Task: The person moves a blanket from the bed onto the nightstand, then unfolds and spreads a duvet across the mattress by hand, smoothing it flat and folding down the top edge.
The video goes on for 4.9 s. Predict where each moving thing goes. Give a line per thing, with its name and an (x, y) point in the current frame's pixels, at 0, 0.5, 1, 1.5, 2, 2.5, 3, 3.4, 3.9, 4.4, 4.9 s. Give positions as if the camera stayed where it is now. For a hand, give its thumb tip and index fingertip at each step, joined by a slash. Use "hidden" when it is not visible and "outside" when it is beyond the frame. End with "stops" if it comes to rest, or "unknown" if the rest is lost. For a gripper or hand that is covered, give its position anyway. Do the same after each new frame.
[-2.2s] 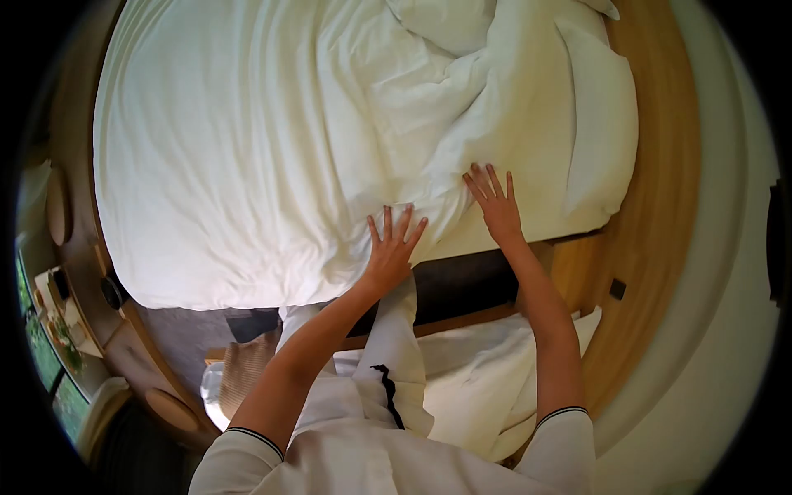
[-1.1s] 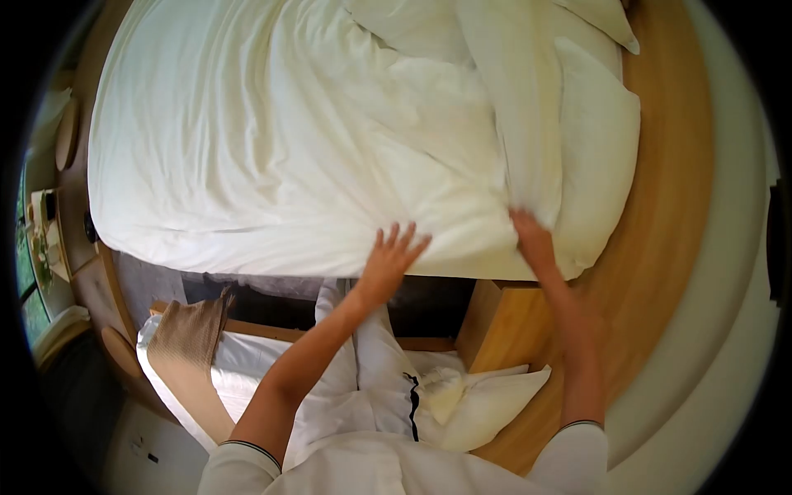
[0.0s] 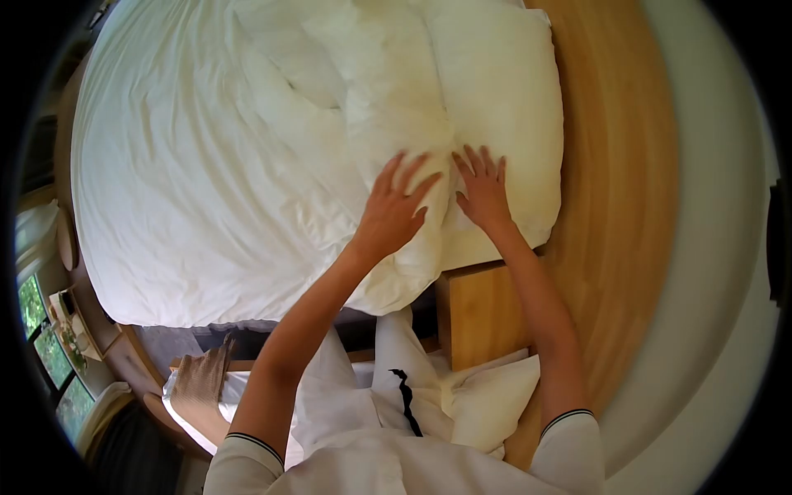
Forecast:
white duvet: (260, 161) (240, 152) (231, 134) (240, 135) (325, 121) (329, 134) (331, 136) (323, 149) (305, 168) (275, 185) (232, 159)
left hand: (419, 201)/(425, 171) (388, 159)/(399, 140) (380, 263)/(399, 267) (393, 121)/(370, 79) (511, 93)/(503, 69) (541, 166)/(555, 129) (534, 133)/(545, 118) (420, 275)/(417, 242) (293, 219)/(281, 193) (190, 268)/(179, 251) (137, 276)/(128, 264)
right hand: (455, 199)/(449, 162) (469, 162)/(470, 120) (501, 119)/(540, 86) (388, 221)/(402, 167) (593, 199)/(600, 163) (560, 207)/(568, 188) (549, 166)/(559, 155) (560, 155)/(573, 140) (487, 164)/(499, 139) (233, 237)/(233, 212) (146, 273)/(138, 255)

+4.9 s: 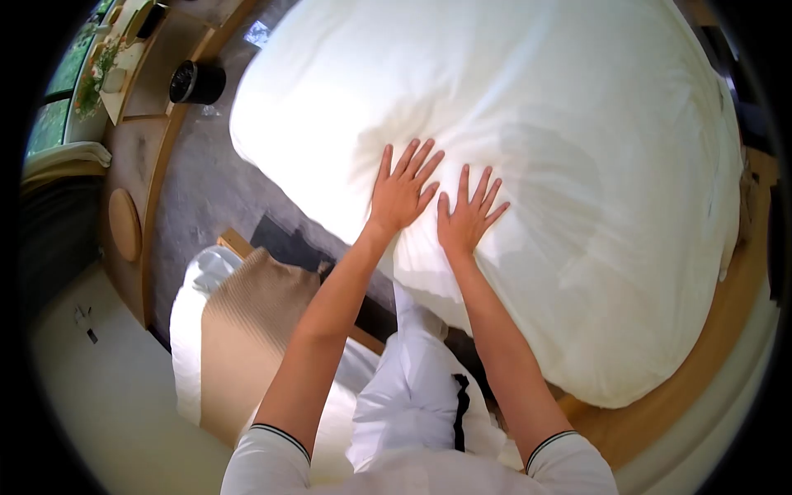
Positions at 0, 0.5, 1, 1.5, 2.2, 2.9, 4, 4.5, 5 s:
left hand: (438, 186)/(443, 154) (325, 96)/(332, 69) (290, 65)/(298, 40) (366, 28)/(397, 15) outside outside outside outside outside
right hand: (444, 194)/(467, 167) (331, 100)/(340, 73) (295, 71)/(315, 47) (289, 57)/(313, 44) outside outside outside outside outside

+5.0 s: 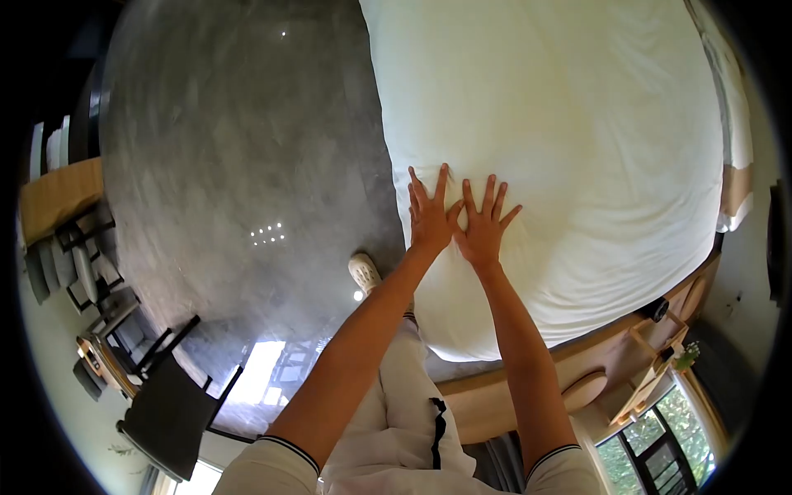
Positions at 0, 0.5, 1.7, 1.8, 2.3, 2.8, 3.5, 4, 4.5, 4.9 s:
white duvet: (551, 155) (551, 155) outside outside outside hidden hidden hidden hidden hidden
left hand: (461, 202)/(444, 165) (448, 95)/(422, 56) outside outside outside unknown
right hand: (453, 212)/(467, 181) (439, 95)/(451, 60) outside outside outside unknown

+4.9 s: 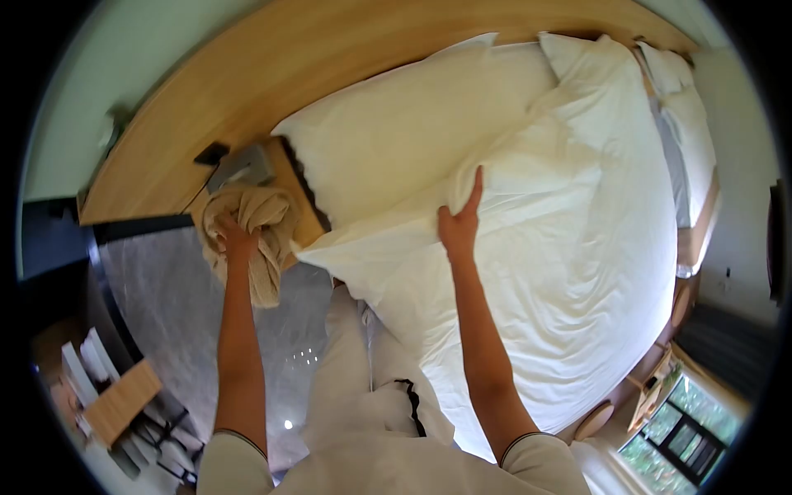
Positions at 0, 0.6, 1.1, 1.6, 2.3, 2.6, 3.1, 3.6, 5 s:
white duvet: (544, 247) (555, 218) (509, 215) (488, 204) (486, 187) (473, 191) (485, 187) (493, 198) (482, 334)
left hand: (258, 227)/(226, 208) (318, 159)/(339, 125) (287, 166)/(289, 151) (366, 134)/(364, 105) (357, 111)/(353, 91) (352, 111)/(339, 86) (310, 136)/(304, 121) (327, 170)/(296, 161) (489, 357)/(502, 349)
right hand: (448, 210)/(482, 167) (442, 130)/(514, 102) (358, 139)/(383, 106) (435, 95)/(421, 69) (512, 45)/(508, 42) (489, 61)/(482, 40) (408, 112)/(410, 87) (409, 165)/(412, 136) (491, 398)/(507, 393)

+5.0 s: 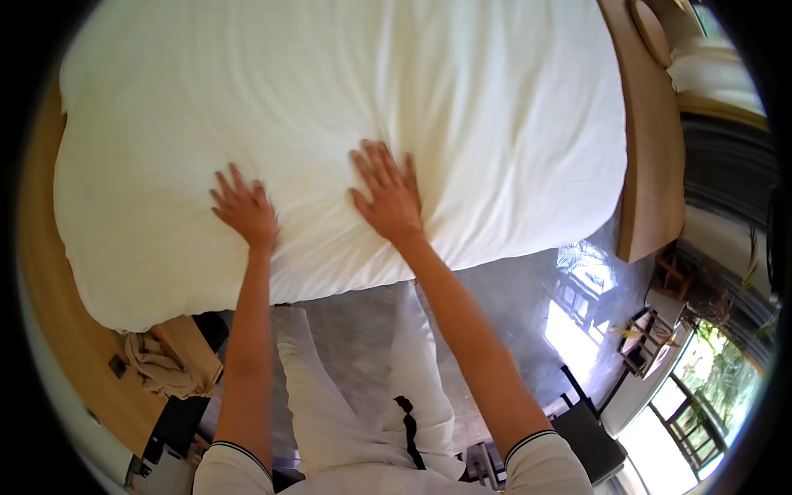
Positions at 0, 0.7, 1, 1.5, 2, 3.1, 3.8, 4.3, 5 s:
white duvet: (346, 136) (509, 74) (532, 42) outside outside outside outside outside hidden
left hand: (257, 181)/(233, 164) (574, 146)/(577, 116) (595, 122)/(596, 93) (613, 102)/(611, 74) (563, 24)/(544, 9) outside unknown
right hand: (354, 189)/(356, 150) (588, 172)/(603, 148) (597, 151)/(609, 129) (623, 134)/(623, 109) (609, 39)/(597, 14) unknown

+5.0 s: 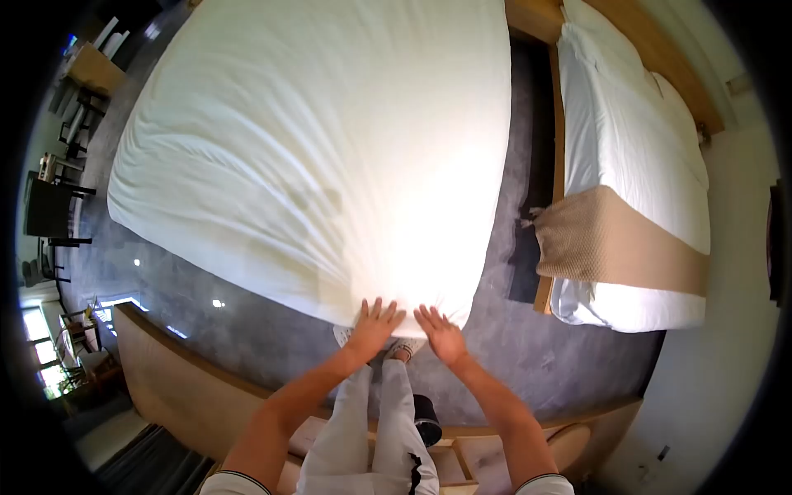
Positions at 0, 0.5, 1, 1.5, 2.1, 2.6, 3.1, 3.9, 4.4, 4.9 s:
white duvet: (340, 136) (321, 141) (316, 185) (269, 188) (219, 177) (216, 161) (186, 155) (159, 161) (159, 159) (146, 145)
left hand: (384, 330)/(402, 312) (357, 320)/(379, 302) (312, 304)/(328, 284) (251, 258)/(263, 235) (196, 235)/(203, 216) (194, 261)/(200, 248) (144, 224)/(148, 198) (130, 231)/(130, 215) (123, 207)/(127, 197) (115, 207)/(115, 180)
right hand: (430, 333)/(417, 309) (427, 331)/(414, 313) (342, 310)/(322, 281) (313, 305)/(297, 262) (248, 284)/(244, 242) (204, 256)/(194, 233) (173, 227)/(165, 205) (136, 224)/(136, 201) (139, 212)/(138, 204) (117, 210)/(117, 185)

